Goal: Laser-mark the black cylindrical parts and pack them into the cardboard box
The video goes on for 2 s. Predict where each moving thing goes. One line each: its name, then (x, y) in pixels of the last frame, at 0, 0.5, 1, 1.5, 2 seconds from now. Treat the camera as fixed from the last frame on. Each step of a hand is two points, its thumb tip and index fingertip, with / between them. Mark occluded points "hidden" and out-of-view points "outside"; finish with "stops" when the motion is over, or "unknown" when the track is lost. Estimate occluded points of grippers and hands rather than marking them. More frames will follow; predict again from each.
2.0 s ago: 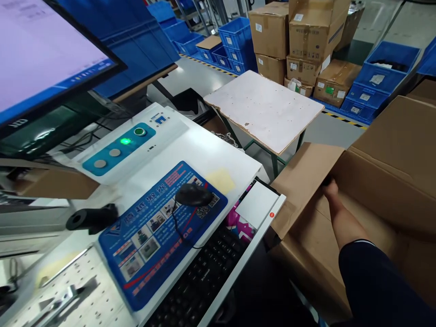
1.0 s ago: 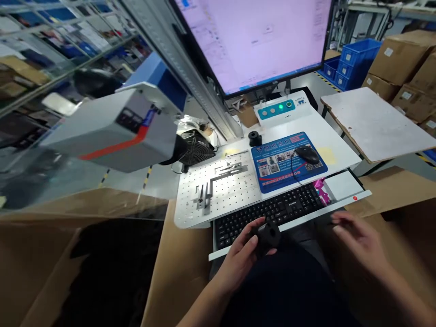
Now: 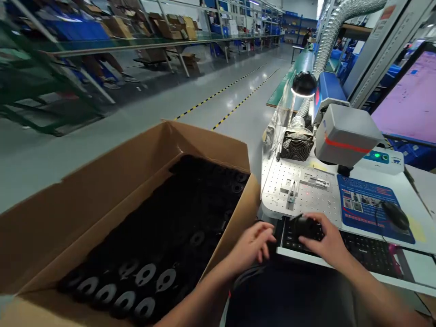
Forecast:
black cylindrical part: (305, 229) (309, 185) stops
left hand: (268, 228)/(271, 229) (230, 198)/(232, 187) (233, 198)/(234, 188) (230, 198)/(233, 190) (218, 218)/(209, 214)
right hand: (302, 235)/(306, 218) (303, 189)/(310, 182) (304, 190)/(314, 180) (306, 193)/(312, 184) (313, 199)/(319, 188)

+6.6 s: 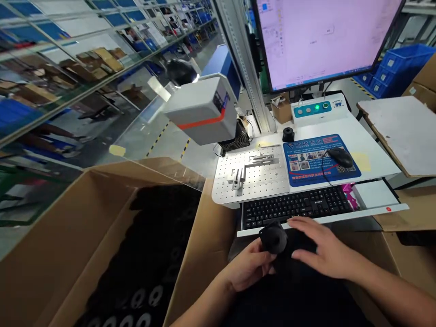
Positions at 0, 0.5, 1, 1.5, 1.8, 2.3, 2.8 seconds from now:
black cylindrical part: (273, 239) (241, 220) (246, 172) (249, 170) (250, 170) (246, 171) (246, 171)
black cylindrical part: (284, 263) (245, 255) (186, 253) (186, 256) (185, 257) (188, 255) (189, 253)
left hand: (277, 259)/(278, 249) (230, 251)/(241, 230) (170, 257)/(183, 246) unknown
right hand: (297, 251)/(289, 226) (246, 224)/(247, 209) (252, 175)/(246, 166) (252, 177)/(256, 160) (252, 177)/(260, 160) (253, 181)/(262, 163) (275, 228)/(268, 224)

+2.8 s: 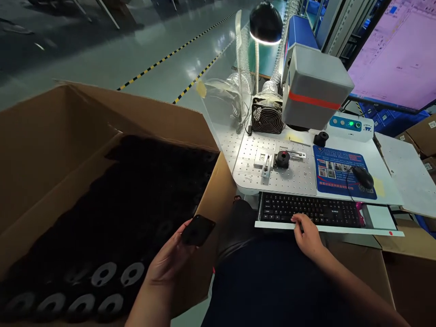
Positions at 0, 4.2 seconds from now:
black cylindrical part: (198, 231) (282, 212)
left hand: (181, 233)/(190, 223) (273, 220)/(270, 210)
right hand: (298, 225)/(291, 220) (279, 219)/(284, 203)

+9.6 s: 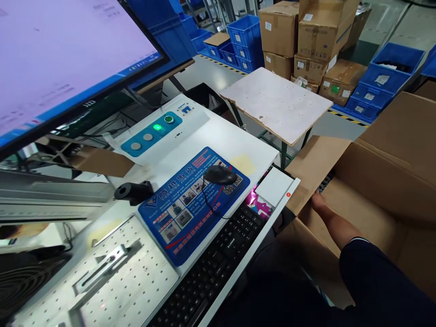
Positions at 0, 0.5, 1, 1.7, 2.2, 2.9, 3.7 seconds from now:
right hand: (311, 197)/(310, 192) (311, 202)/(318, 198) (315, 197)/(320, 203) outside outside/(68, 323) outside/(71, 307) outside/(89, 300)

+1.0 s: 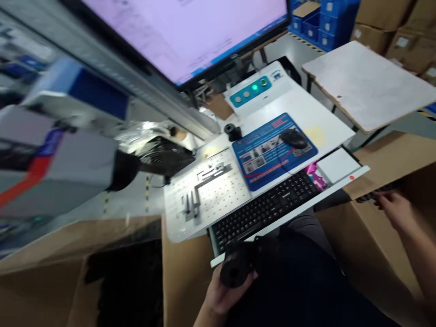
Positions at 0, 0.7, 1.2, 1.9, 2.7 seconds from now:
black cylindrical part: (264, 252) (209, 282) (195, 197) stops
black cylindrical part: (236, 265) (174, 309) (136, 323) (143, 321) (139, 323)
left hand: (223, 262)/(239, 258) (162, 314)/(178, 298) outside/(139, 308) outside/(145, 306) outside/(145, 309)
right hand: (370, 188)/(373, 196) (214, 290)/(197, 277) (195, 205)/(194, 187) (194, 204)/(195, 181) (197, 204)/(203, 181)

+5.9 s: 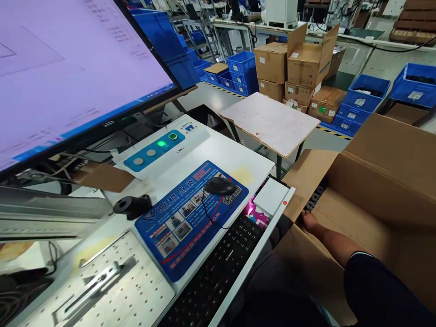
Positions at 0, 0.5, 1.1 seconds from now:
right hand: (305, 222)/(302, 217) (305, 217)/(302, 210) (283, 255)/(285, 239)

